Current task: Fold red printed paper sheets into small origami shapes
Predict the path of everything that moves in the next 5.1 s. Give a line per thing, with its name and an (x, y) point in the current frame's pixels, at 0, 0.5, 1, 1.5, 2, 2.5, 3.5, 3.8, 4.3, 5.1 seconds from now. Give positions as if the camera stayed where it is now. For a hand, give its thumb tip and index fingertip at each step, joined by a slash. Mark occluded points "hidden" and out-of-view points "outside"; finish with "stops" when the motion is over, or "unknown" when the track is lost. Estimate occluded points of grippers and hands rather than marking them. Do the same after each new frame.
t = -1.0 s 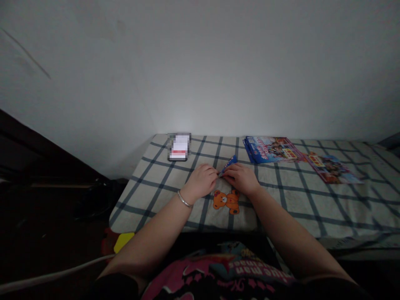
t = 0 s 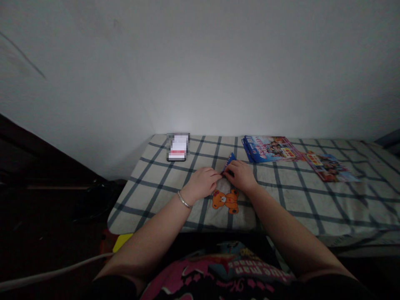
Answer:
left hand: (215, 182)/(222, 178) (216, 182)/(222, 178) (220, 182)/(225, 177) (216, 181)/(220, 178) (217, 180)/(219, 179) (218, 182)/(223, 177) (214, 180)/(218, 179) (217, 178)/(218, 169) (218, 180)/(219, 167) (214, 175)/(221, 164)
right hand: (225, 173)/(225, 173) (224, 173)/(225, 168) (227, 172)/(226, 162) (230, 171)/(226, 161) (226, 173)/(226, 158) (226, 173)/(225, 154) (235, 169)/(235, 155) (232, 170)/(233, 156) (227, 173)/(224, 159) (222, 170)/(221, 157)

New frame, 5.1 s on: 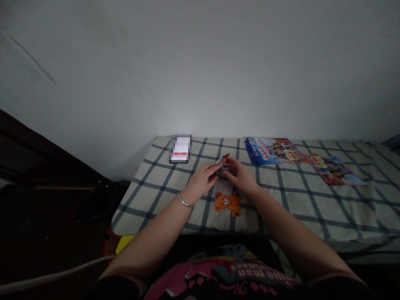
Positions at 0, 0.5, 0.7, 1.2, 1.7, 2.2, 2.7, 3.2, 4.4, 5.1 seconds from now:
folded colorful printed paper: (223, 165) (217, 166) (217, 167) (216, 167) (217, 170) stops
left hand: (216, 176)/(223, 165) (216, 176)/(220, 167) (218, 178)/(220, 166) (217, 177)/(213, 155) (215, 174)/(217, 157) (214, 171)/(218, 160) (211, 171)/(220, 165) (209, 176)/(222, 167) (214, 176)/(220, 166) (211, 172)/(216, 168)
right hand: (224, 172)/(223, 158) (219, 170)/(220, 161) (219, 171)/(219, 164) (219, 172)/(219, 163) (220, 171)/(217, 162) (226, 168)/(221, 163) (228, 170)/(223, 166) (230, 171)/(223, 165) (226, 177)/(220, 175) (225, 179)/(220, 179)

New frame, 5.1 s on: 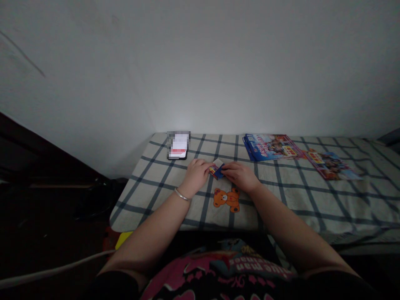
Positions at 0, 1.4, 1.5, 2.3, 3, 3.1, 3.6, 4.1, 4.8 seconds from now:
left hand: (209, 169)/(215, 165) (213, 171)/(214, 167) (215, 172)/(215, 166) (219, 175)/(217, 162) stops
right hand: (224, 175)/(219, 175) (222, 177)/(219, 175) (222, 177)/(219, 175) (224, 172)/(220, 169) (222, 167)/(218, 161) (222, 167)/(218, 161) (223, 170)/(221, 165) (230, 173)/(225, 169) (228, 172)/(224, 165)

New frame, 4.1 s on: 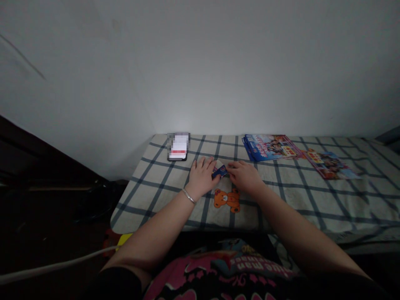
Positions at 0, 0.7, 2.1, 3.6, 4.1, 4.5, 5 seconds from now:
left hand: (219, 175)/(217, 162) (220, 175)/(217, 162) (206, 174)/(206, 173) (223, 171)/(225, 164) (223, 172)/(225, 164) (223, 172)/(225, 165) (223, 175)/(227, 169)

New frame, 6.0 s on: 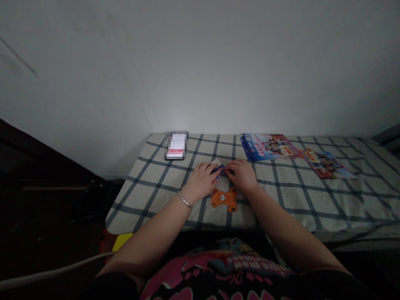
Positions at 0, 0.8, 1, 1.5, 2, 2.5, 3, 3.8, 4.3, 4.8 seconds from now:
left hand: (217, 180)/(223, 170) (217, 178)/(222, 169) (217, 177)/(220, 167) (215, 176)/(219, 168) (215, 176)/(215, 170) (211, 175)/(217, 168) (212, 174)/(210, 170) stops
right hand: (226, 171)/(225, 171) (235, 170)/(230, 170) (232, 172)/(226, 171) (230, 174)/(222, 167) (222, 166)/(217, 160) (226, 171)/(221, 161) (223, 174)/(219, 168) (223, 172)/(221, 171) (230, 170)/(226, 166) (228, 170)/(228, 172)

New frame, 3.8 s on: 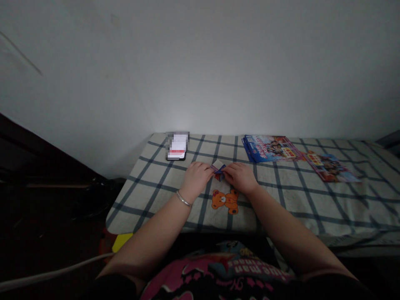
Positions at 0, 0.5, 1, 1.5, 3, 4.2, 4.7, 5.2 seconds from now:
left hand: (213, 175)/(213, 173) (211, 172)/(211, 173) (213, 172)/(213, 172) (214, 172)/(212, 172) (218, 172)/(218, 170) (218, 172)/(221, 168) (217, 172)/(221, 167) (218, 175)/(223, 173)
right hand: (224, 173)/(222, 173) (231, 171)/(227, 167) (229, 172)/(229, 173) (229, 170)/(230, 172) (225, 166)/(228, 169) (224, 166)/(225, 166) stops

